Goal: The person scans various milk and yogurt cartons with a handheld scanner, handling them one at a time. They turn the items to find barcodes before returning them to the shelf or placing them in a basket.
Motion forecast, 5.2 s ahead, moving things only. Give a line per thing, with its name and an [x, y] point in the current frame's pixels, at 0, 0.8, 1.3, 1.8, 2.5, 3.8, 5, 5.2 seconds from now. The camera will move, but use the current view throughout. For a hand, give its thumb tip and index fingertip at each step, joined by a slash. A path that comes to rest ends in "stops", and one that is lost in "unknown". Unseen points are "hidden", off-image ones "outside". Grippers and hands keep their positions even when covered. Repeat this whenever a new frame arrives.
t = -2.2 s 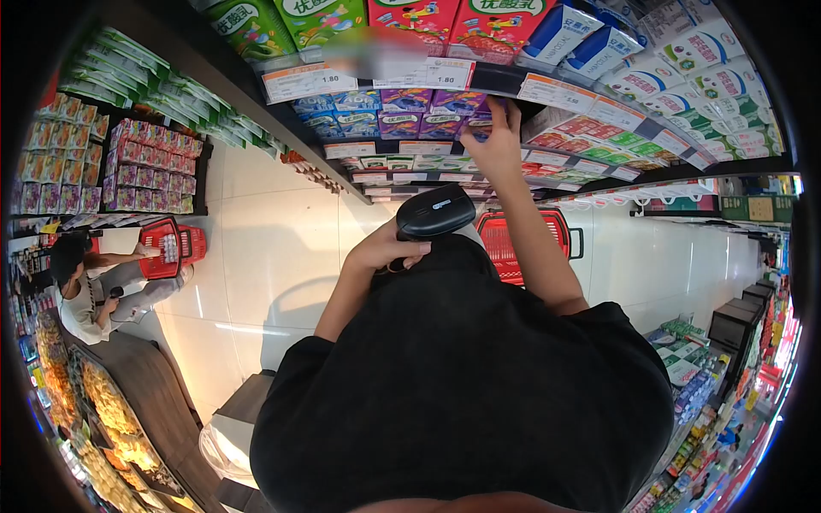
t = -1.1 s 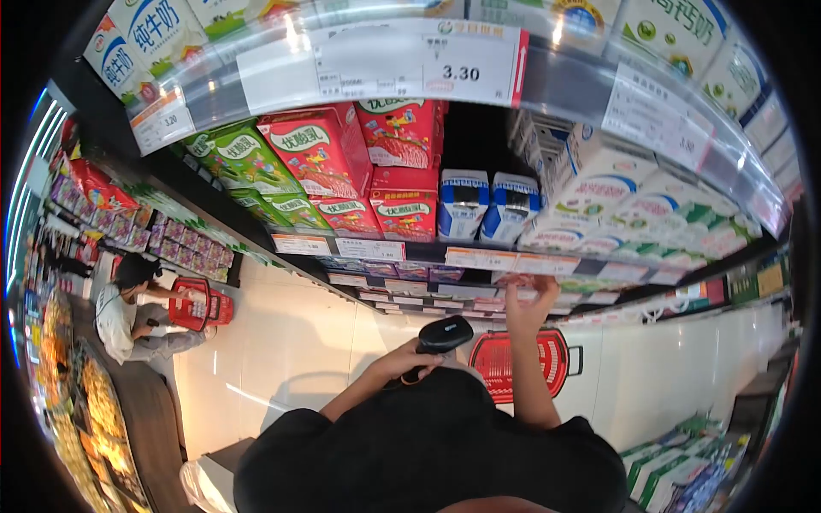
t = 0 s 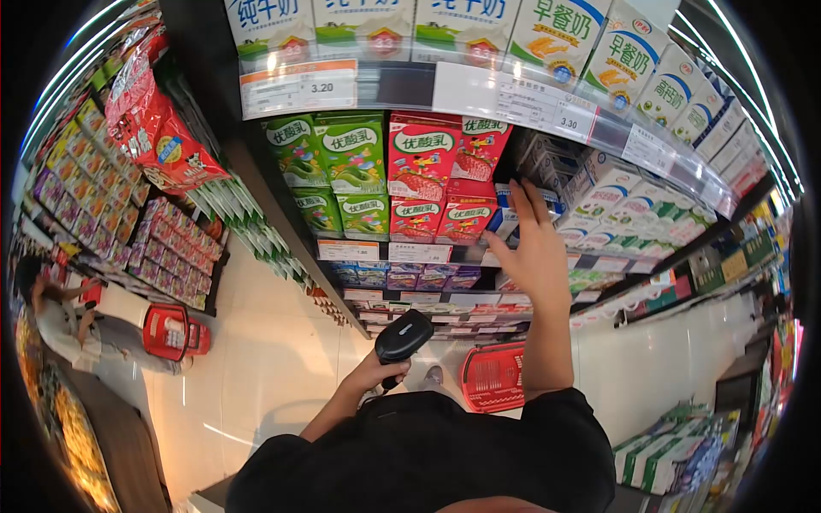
black handheld barcode scanner: [403, 337] [418, 336] [452, 345] [457, 346] [465, 348] [459, 340] [454, 339] [454, 336]
blue and white yogurt carton: [504, 215] [554, 306] [522, 320] [516, 313] [520, 309] [519, 311] [526, 309] [536, 287]
left hand: [407, 367]/[412, 353] [421, 368]/[428, 350] [445, 383]/[449, 348] unknown
right hand: [495, 235]/[518, 184] [592, 325]/[569, 283] [533, 316]/[523, 302] [518, 317]/[515, 296] [522, 309]/[519, 295] [496, 315]/[529, 293] [501, 312]/[536, 293] [510, 298]/[561, 265]

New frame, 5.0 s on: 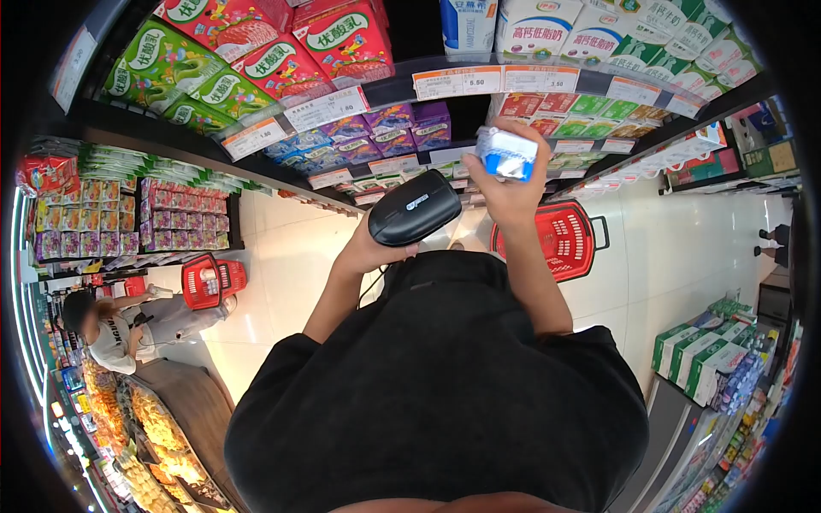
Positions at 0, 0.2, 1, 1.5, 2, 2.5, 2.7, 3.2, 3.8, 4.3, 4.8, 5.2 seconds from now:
black handheld barcode scanner: [414, 209] [416, 205] [403, 210] [409, 208] [393, 214] [447, 226] [450, 231] [453, 229] [451, 226] [426, 187] [412, 151] [409, 144]
blue and white yogurt carton: [507, 154] [499, 112] [403, 20] stops
blue and white yogurt carton: [468, 26] [468, 26] [468, 26] [459, 32] [554, 198] [537, 204] [545, 196] [546, 192] [546, 189] [550, 72] [490, 19] [484, 16]
left hand: [413, 253]/[414, 196] [415, 250]/[414, 194] [408, 250]/[402, 199] [412, 251]/[404, 193] [400, 252]/[399, 210] [441, 266]/[443, 209] [443, 268]/[446, 210] [444, 268]/[449, 207] [442, 266]/[448, 205] [424, 225]/[436, 183] [410, 186]/[423, 152] [404, 175]/[420, 135]
right hand: [465, 162]/[512, 127] [451, 134]/[531, 72] [399, 1]/outside [453, 8]/outside [585, 208]/[575, 132] [544, 183]/[535, 169] [538, 180]/[556, 160] [541, 176]/[558, 157] [541, 173]/[558, 154] [476, 89]/[595, 36] [400, 4]/outside outside

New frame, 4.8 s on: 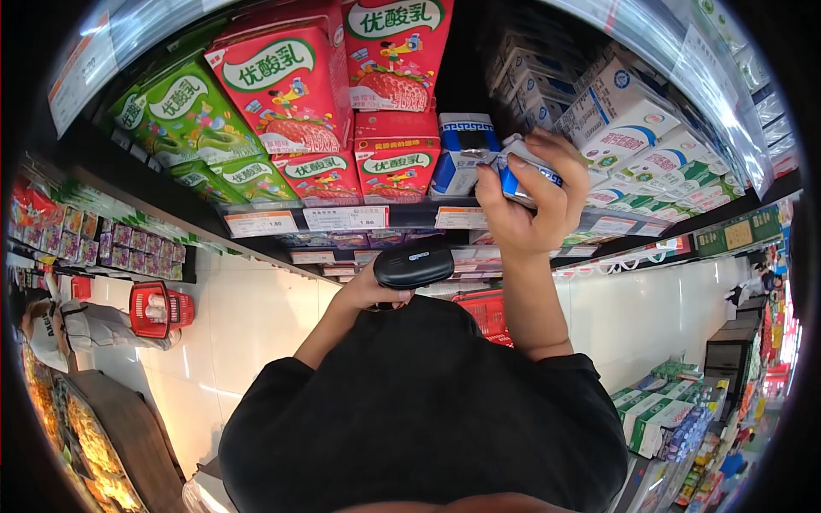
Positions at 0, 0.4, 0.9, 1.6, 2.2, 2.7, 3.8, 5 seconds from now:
black handheld barcode scanner: [413, 264] [410, 256] [409, 285] [407, 328] [415, 327] [393, 321] [388, 305] [407, 295]
blue and white yogurt carton: [526, 173] [521, 167] [499, 175] stops
red strawberry yogurt drink carton: [396, 164] [396, 164] [396, 164] [396, 164] [396, 164] [396, 163] [404, 165] [505, 299]
left hand: [409, 299]/[421, 264] [404, 289]/[420, 246] [404, 321]/[415, 283] [404, 363]/[412, 325] [411, 362]/[416, 318] [397, 353]/[399, 313] [392, 333]/[396, 310] [409, 326]/[416, 297]
right hand: [474, 165]/[519, 158] [465, 159]/[514, 166] [471, 170]/[482, 117] [487, 182]/[465, 107] [445, 204]/[463, 116] [394, 192]/[413, 161] [401, 197]/[409, 176] [530, 282]/[499, 266]

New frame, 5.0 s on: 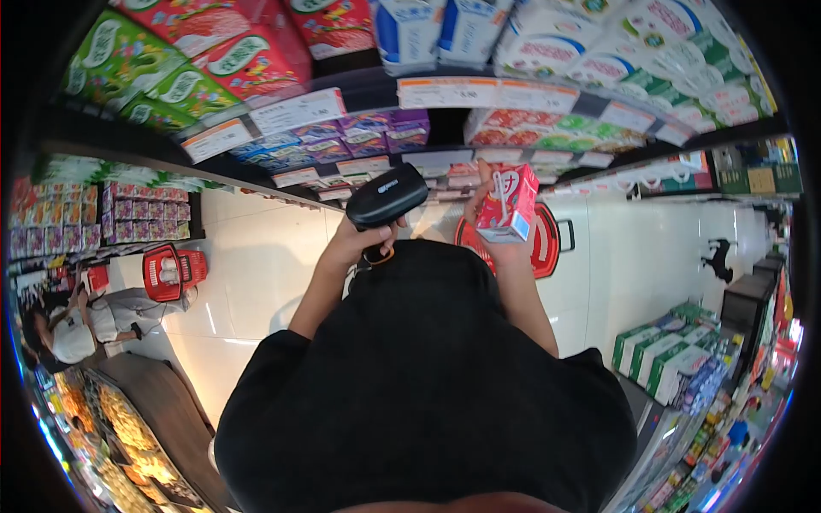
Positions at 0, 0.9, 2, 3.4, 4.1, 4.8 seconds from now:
black handheld barcode scanner: [386, 198] [427, 226] [420, 223] [333, 219] [324, 213] [324, 209]
red strawberry yogurt drink carton: [507, 203] [512, 192] [505, 199] [292, 12] [310, 44] [310, 44]
left hand: [389, 232]/[399, 201] [419, 263]/[424, 210] [411, 260]/[419, 214] [332, 255]/[340, 210] [325, 247]/[332, 209] [321, 246]/[336, 208]
right hand: [534, 181]/[495, 162] [508, 183]/[546, 163] [511, 191]/[536, 168] [303, 50]/outside [369, 55]/outside [302, 25]/outside

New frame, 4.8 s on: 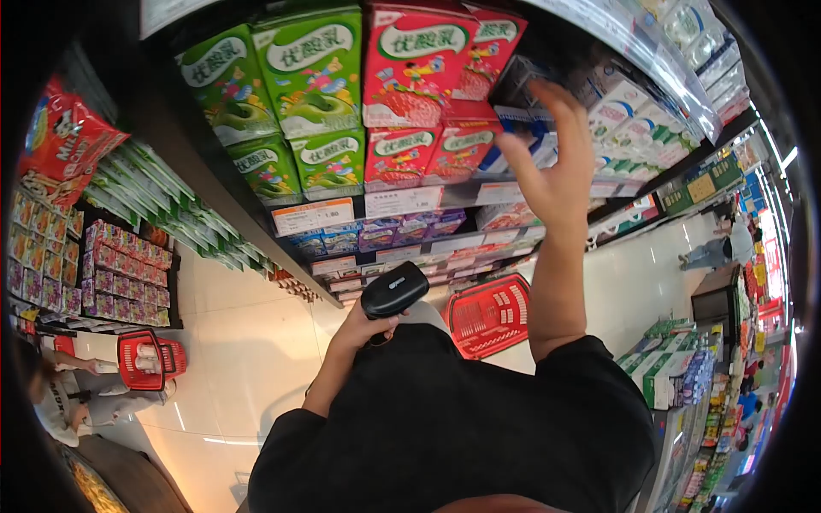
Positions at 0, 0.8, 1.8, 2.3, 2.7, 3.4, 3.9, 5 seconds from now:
black handheld barcode scanner: [394, 290] [397, 282] [384, 276] [405, 291] [403, 291] [401, 291] [399, 298] [407, 294]
red strawberry yogurt drink carton: [414, 67] [451, 97] [454, 266] [462, 249] [467, 251] [463, 248] [463, 250] [456, 254]
left hand: [398, 322]/[400, 289] [399, 312]/[399, 281] [388, 304]/[387, 277] [406, 322]/[398, 274] unknown
right hand: [487, 143]/[522, 89] [416, 95]/[462, 38] [472, 254]/[441, 252] [449, 252]/[466, 232] [455, 251]/[473, 233] [451, 251]/[468, 232] [454, 250]/[470, 234] [435, 264]/[457, 243]

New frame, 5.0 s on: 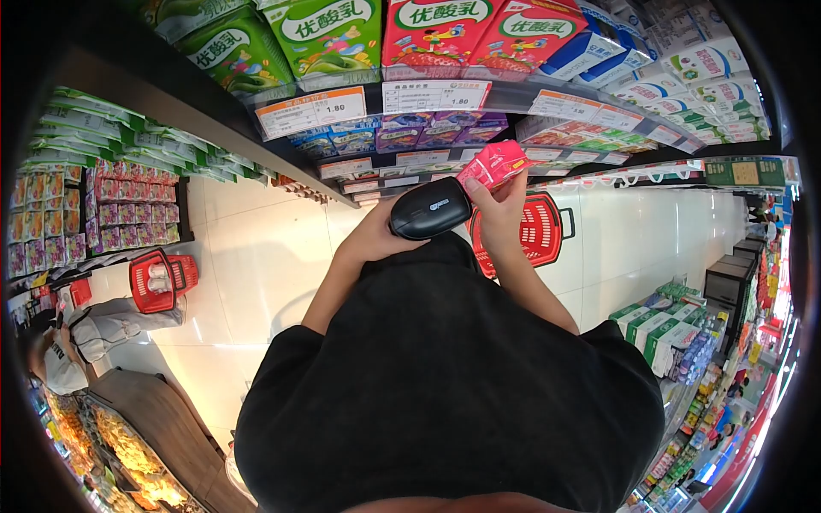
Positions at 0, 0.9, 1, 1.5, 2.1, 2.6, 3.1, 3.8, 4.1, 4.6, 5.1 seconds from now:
black handheld barcode scanner: [430, 209] [412, 200] [415, 201] [412, 204] [417, 206] [414, 204] [422, 209] [394, 225] [401, 227] [444, 231] [463, 300]
red strawberry yogurt drink carton: [494, 168] [555, 179] [559, 162] [561, 188] [686, 98] outside outside stops
left hand: [425, 244]/[428, 187] [413, 235]/[413, 200] [414, 235]/[414, 200] [413, 239]/[413, 202] [417, 241]/[417, 210] [415, 238]/[416, 205] [420, 245]/[422, 206] [398, 262]/[395, 224] [409, 259]/[405, 226] [453, 257]/[449, 249] [469, 317]/[462, 312]
right hand: [469, 178]/[498, 155] [588, 172]/[533, 143] [596, 162]/[545, 131] [580, 161]/[509, 130] [593, 40]/[708, 38] unknown

